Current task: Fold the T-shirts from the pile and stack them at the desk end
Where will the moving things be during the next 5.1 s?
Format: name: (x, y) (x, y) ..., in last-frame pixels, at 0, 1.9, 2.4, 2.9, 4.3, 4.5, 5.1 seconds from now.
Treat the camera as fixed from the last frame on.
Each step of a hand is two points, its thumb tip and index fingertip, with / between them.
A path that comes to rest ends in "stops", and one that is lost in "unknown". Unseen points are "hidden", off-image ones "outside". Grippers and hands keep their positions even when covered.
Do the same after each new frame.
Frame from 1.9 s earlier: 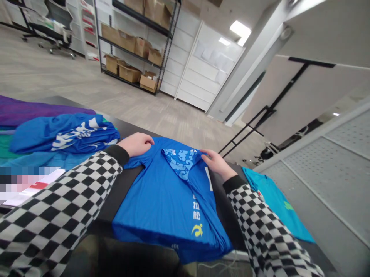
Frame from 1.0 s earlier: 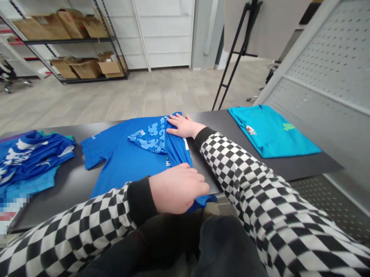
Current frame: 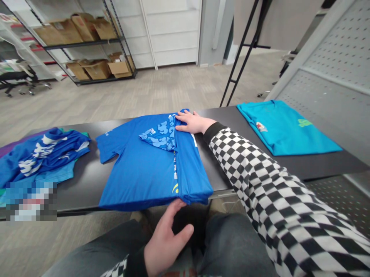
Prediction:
blue T-shirt with a patterned sleeve and Chinese lettering: (159, 168) (167, 169) (161, 162) (164, 166) (164, 170) stops
right hand: (175, 128)/(174, 118) (188, 104)/(187, 105) (190, 108)/(189, 108) (190, 110)/(188, 110) (187, 101)/(189, 107) (188, 102)/(193, 112) (184, 106)/(187, 110)

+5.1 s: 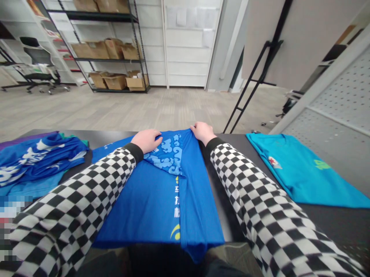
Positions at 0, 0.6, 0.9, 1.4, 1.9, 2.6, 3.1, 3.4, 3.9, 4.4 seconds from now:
blue T-shirt with a patterned sleeve and Chinese lettering: (163, 192) (164, 192) (166, 193) (162, 192) (161, 188) (169, 195) stops
left hand: (162, 137)/(162, 134) (177, 157)/(179, 147) (168, 157)/(167, 143) (147, 153)/(144, 143) (113, 146)/(108, 148) (188, 133)/(186, 137) (155, 140)/(158, 140) (153, 136)/(153, 137) (155, 131)/(155, 132) (153, 180)/(146, 178)
right hand: (192, 126)/(194, 130) (178, 138)/(179, 130) (169, 156)/(174, 142) (169, 158)/(175, 144) (172, 152)/(176, 139) (193, 135)/(190, 140) (187, 149)/(190, 152) (194, 149)/(196, 149) (196, 151)/(198, 153) (191, 146)/(192, 148)

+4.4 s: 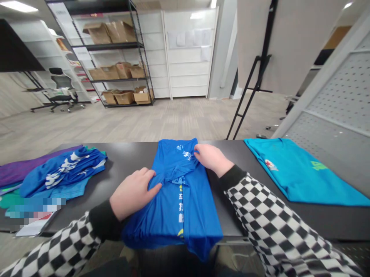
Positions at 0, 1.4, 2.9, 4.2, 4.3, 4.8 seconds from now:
blue T-shirt with a patterned sleeve and Chinese lettering: (176, 196) (184, 200) (184, 199) (190, 197) (190, 197) (187, 195)
left hand: (161, 184)/(155, 183) (181, 275)/outside (184, 276)/outside (172, 176)/(174, 178) (171, 165)/(173, 159) (160, 153)/(165, 146)
right hand: (193, 154)/(194, 155) (188, 162)/(192, 157) (193, 153)/(199, 154) (187, 150)/(190, 151) (188, 153)/(190, 149) (195, 153)/(193, 148)

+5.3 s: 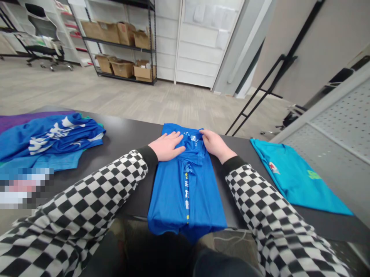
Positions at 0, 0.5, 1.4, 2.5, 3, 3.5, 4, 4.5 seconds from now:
left hand: (184, 147)/(182, 135) (178, 139)/(176, 128) (177, 135)/(180, 129) (196, 153)/(194, 143) (190, 153)/(194, 144) (185, 143)/(187, 137) (184, 148)/(186, 137) (183, 147)/(185, 136)
right hand: (204, 136)/(198, 132) (202, 138)/(201, 132) (205, 138)/(205, 131) (186, 178)/(189, 184) (187, 177)/(191, 182) (185, 169)/(195, 177) (171, 229)/(172, 243) (171, 229)/(174, 236)

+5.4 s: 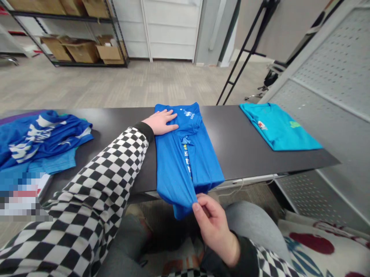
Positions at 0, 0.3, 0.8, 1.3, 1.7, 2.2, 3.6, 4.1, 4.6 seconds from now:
left hand: (178, 126)/(177, 114) (186, 126)/(181, 123) (189, 129)/(184, 129) (197, 126)/(190, 127) (196, 132)/(195, 123) (188, 128)/(191, 120) (191, 131)/(192, 120) (191, 130)/(191, 121) (163, 140)/(167, 127)
right hand: (194, 204)/(194, 211) (190, 195)/(186, 201) (187, 193)/(186, 202) (187, 191)/(188, 202) (189, 195)/(192, 207) (186, 197)/(187, 209) (187, 202)/(189, 203) (183, 201)/(182, 200) unknown

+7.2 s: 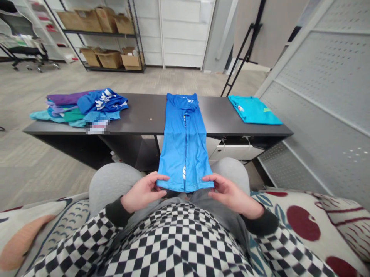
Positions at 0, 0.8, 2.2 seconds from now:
blue T-shirt with a patterned sleeve and Chinese lettering: (184, 138) (185, 132) (185, 120)
left hand: (166, 190)/(170, 180) (161, 172)/(167, 170) (173, 91)/(173, 88)
right hand: (208, 192)/(202, 180) (214, 170)/(211, 167) (192, 94)/(192, 92)

